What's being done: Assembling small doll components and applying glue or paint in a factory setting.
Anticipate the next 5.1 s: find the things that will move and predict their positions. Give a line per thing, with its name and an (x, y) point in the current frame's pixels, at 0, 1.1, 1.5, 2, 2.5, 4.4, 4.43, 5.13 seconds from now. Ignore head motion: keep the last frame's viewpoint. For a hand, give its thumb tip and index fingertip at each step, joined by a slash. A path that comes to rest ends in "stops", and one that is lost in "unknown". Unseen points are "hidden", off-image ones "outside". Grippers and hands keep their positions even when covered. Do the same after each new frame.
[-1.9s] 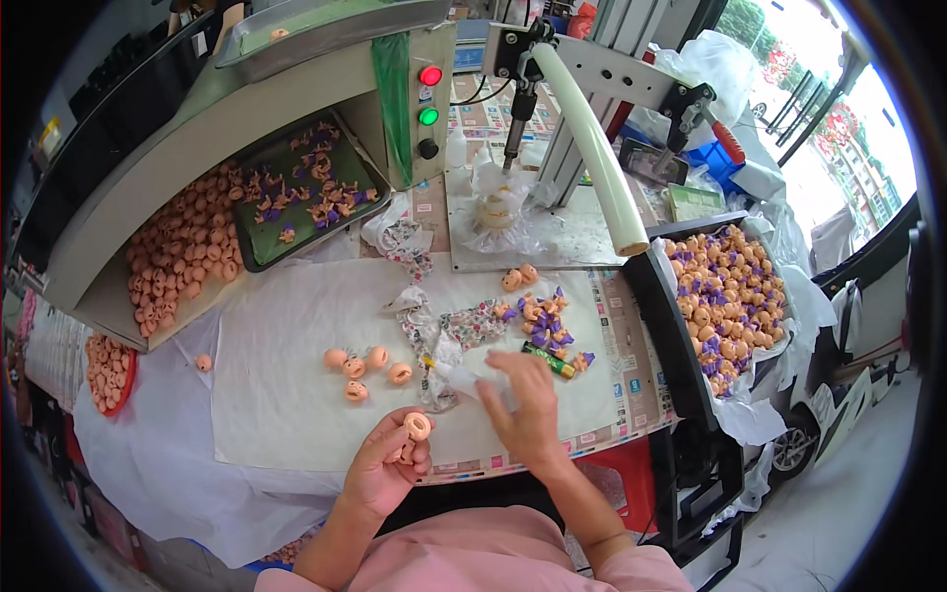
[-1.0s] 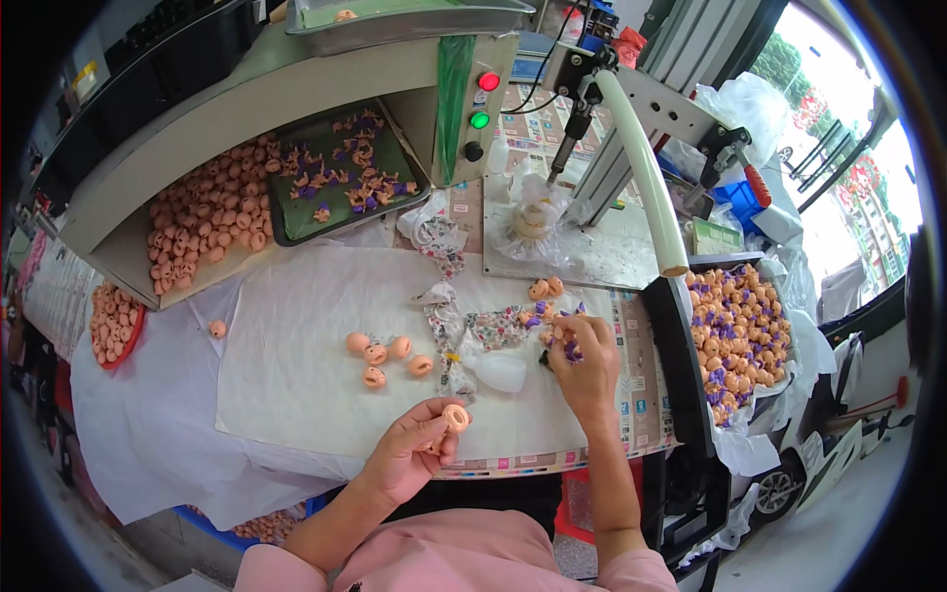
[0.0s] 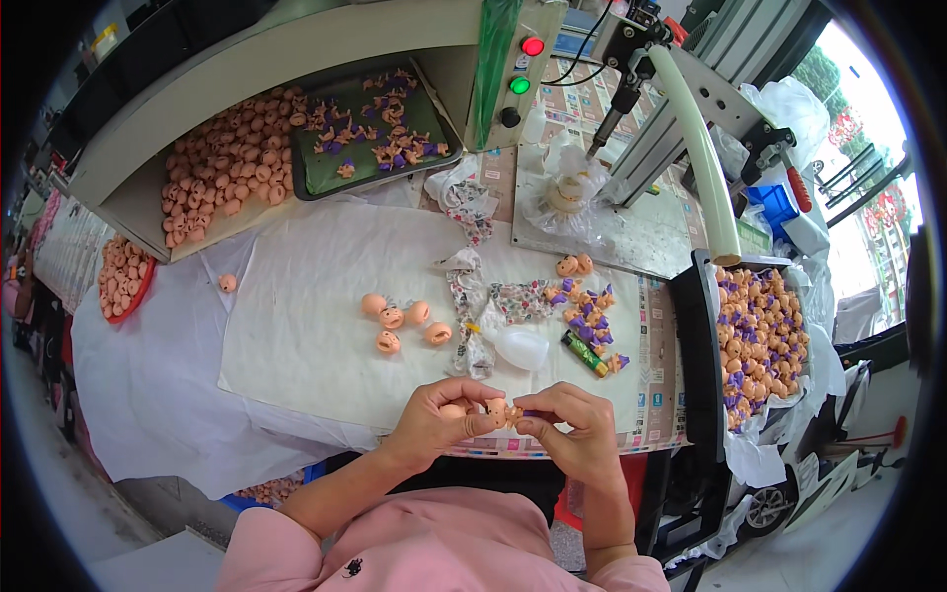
white glue bottle with yellow nozzle: (518, 346) (518, 346) (518, 346) (518, 346) (518, 346) (573, 389) (575, 394) (567, 420)
cream press lever: (701, 148) (713, 5) (705, 150) stops
assembled doll with purple outfit: (570, 186) (570, 186) (570, 186) (711, 291) (759, 335) hidden hidden hidden
peach doll head: (496, 411) (476, 389) (401, 348) (420, 299) (563, 191) (576, 187) stops
purple and peach doll body: (519, 416) (479, 366) (389, 331) (412, 275) (561, 176) hidden hidden hidden
peach doll head: hidden hidden hidden hidden hidden (476, 368) (478, 370) (485, 385)
left hand: (494, 422)/(497, 399) (463, 384)/(478, 372) (395, 350)/(407, 335) (413, 293)/(427, 283) (574, 192)/(565, 195) (452, 366)/(480, 345) (457, 368)/(482, 348) (466, 377)/(494, 371)
right hand: (520, 425)/(521, 400) (705, 1)/outside (612, 201)/(609, 189) (708, 268)/(710, 252) (768, 342)/(772, 334) (549, 399)/(571, 376) (551, 405)/(577, 383) (545, 434)/(571, 405)

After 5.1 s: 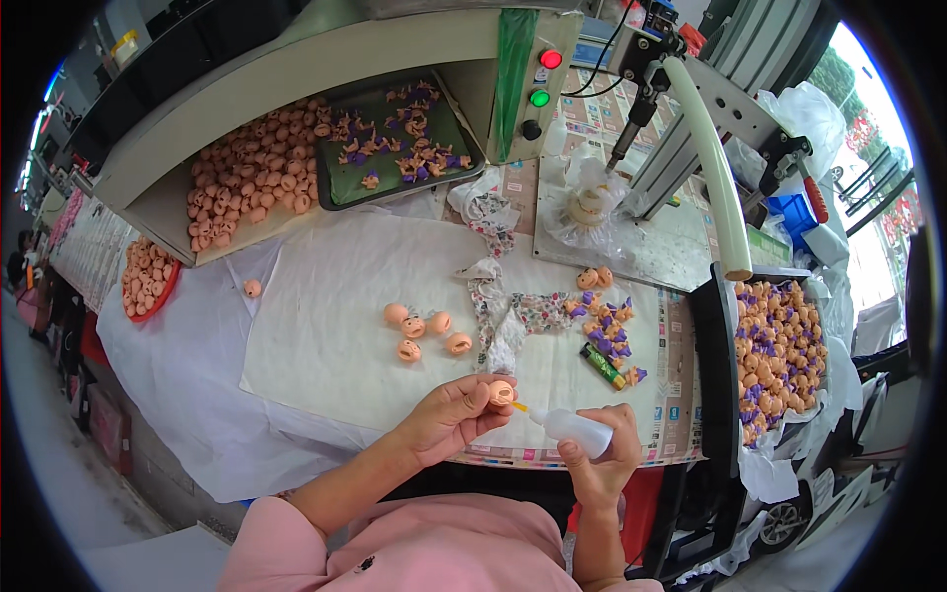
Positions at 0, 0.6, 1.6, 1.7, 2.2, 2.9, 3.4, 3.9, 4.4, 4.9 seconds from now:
white glue bottle with yellow nozzle: (577, 431) (580, 429) (585, 433) (588, 426) (528, 367) (535, 353) stops
cream press lever: (713, 160) (713, 160) (713, 160) (713, 160) (713, 160) (713, 160) (713, 160) (713, 160) (713, 160) (699, 15)
peach doll head: (500, 395) (506, 397) (506, 399) (506, 397) (497, 407) (492, 409) (509, 422) (513, 426) (509, 418) (504, 412)
purple and peach doll body: hidden hidden hidden hidden hidden (548, 365) (530, 418) (530, 423) (521, 406) (507, 392)
peach doll head: hidden hidden hidden hidden (472, 409) hidden hidden hidden (505, 435) hidden
left hand: (481, 387)/(510, 381) (489, 391)/(513, 384) (492, 396)/(512, 382) (491, 395)/(512, 382) (486, 411)/(502, 388) (468, 401)/(501, 393) (498, 417)/(519, 407) (500, 419)/(516, 418) (491, 403)/(512, 398) (494, 412)/(510, 397)
right hand: (556, 443)/(583, 416) (562, 435)/(590, 416) (571, 436)/(598, 420) (574, 428)/(600, 414) (544, 378)/(561, 361) (557, 374)/(553, 357) (537, 435)/(528, 420) (543, 433)/(538, 421) (558, 382)/(551, 370) (709, 9)/outside

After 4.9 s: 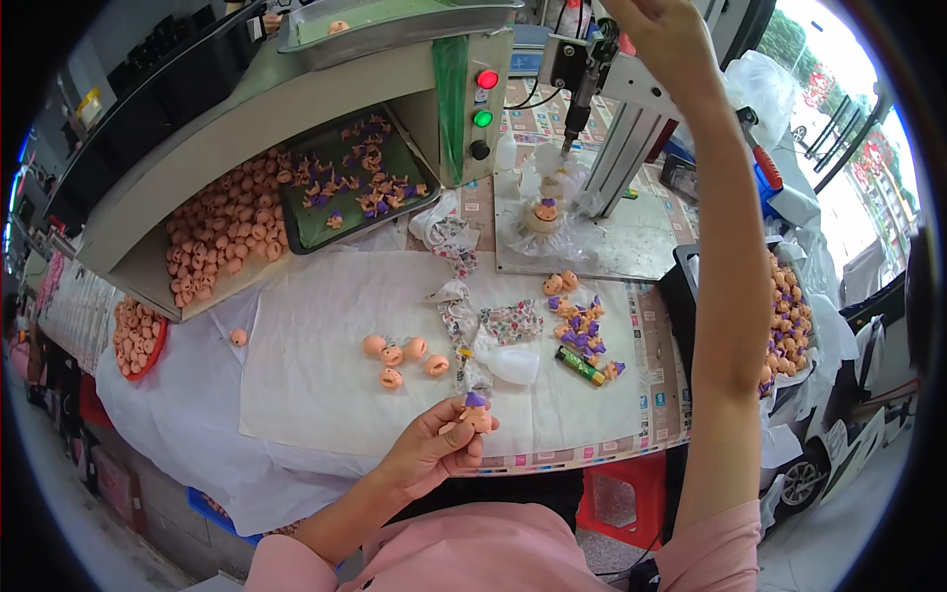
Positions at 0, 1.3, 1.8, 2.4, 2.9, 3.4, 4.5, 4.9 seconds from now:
white glue bottle with yellow nozzle: (509, 364) (509, 364) (509, 364) (509, 364) (501, 366) (556, 416) (544, 435) (540, 438)
cream press lever: (611, 9) (581, 10) (581, 10) (638, 153) stops
peach doll head: (476, 420) (544, 214) (546, 214) (538, 206) stops
purple and peach doll body: (475, 401) (544, 201) (550, 203) hidden hidden hidden hidden hidden
peach doll head: hidden hidden hidden (493, 219) (432, 384) (446, 409) (454, 410) (456, 410)
left hand: (464, 421)/(479, 405) (550, 212)/(543, 211) (556, 215)/(544, 207) (512, 229)/(509, 212) (428, 386)/(441, 370) (435, 412)/(447, 394) (446, 419)/(451, 395) (451, 422)/(453, 395)
right hand: (609, 3)/outside (689, 321)/(697, 300) (610, 61)/(647, 19) (616, 228)/(658, 168) (501, 381)/(508, 347) (517, 431)/(541, 405) (504, 447)/(537, 422) (503, 449)/(534, 423)

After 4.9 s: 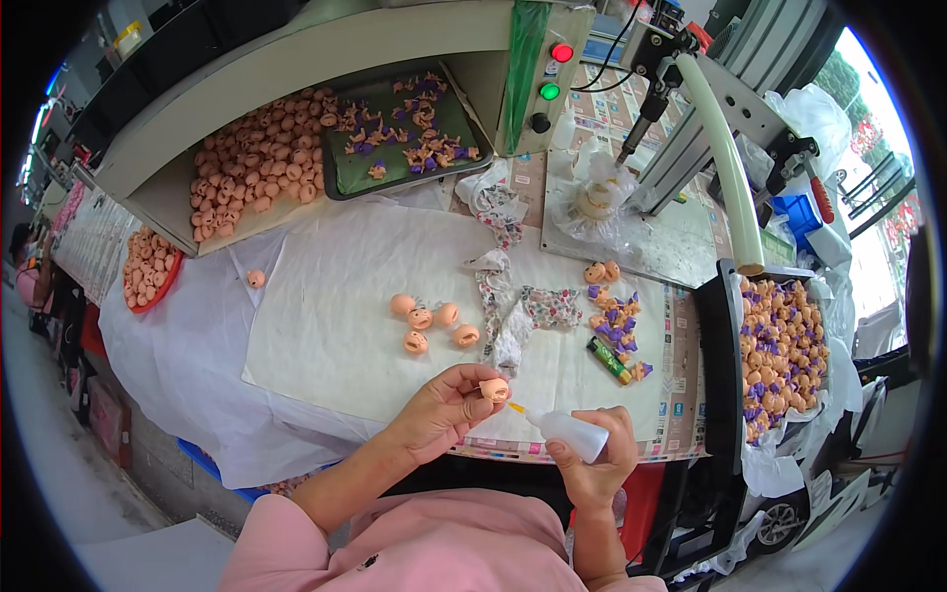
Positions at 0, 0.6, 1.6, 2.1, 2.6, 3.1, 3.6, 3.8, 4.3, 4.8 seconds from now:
white glue bottle with yellow nozzle: (573, 434) (577, 432) (555, 346) stops
cream press lever: (728, 157) (728, 157) (728, 157) (728, 157) (728, 157) (728, 157) (728, 157) (728, 157) (728, 157) (722, 42)
peach doll head: (494, 391) (496, 391) (496, 396) (494, 398) (517, 409) (528, 419) (524, 409) (524, 408) (518, 410) (538, 423)
purple and peach doll body: hidden hidden (612, 298) (606, 280) (536, 409) (543, 422) (543, 409) (544, 408) (536, 410) (554, 411)
left hand: (487, 403)/(493, 374) (486, 404)/(493, 375) (483, 400)/(494, 378) (481, 401)/(493, 379) (503, 400)/(527, 392) (516, 411)/(534, 407) (521, 410)/(532, 395) (521, 411)/(530, 397) (518, 411)/(525, 401) (534, 423)/(535, 409)
right hand: (542, 442)/(577, 417) (546, 440)/(582, 418) (575, 354)/(591, 337) (609, 301)/(607, 280) (545, 427)/(544, 416) (555, 442)/(551, 436) (559, 422)/(554, 412) (560, 423)/(554, 412) (551, 424)/(543, 416) (758, 20)/outside

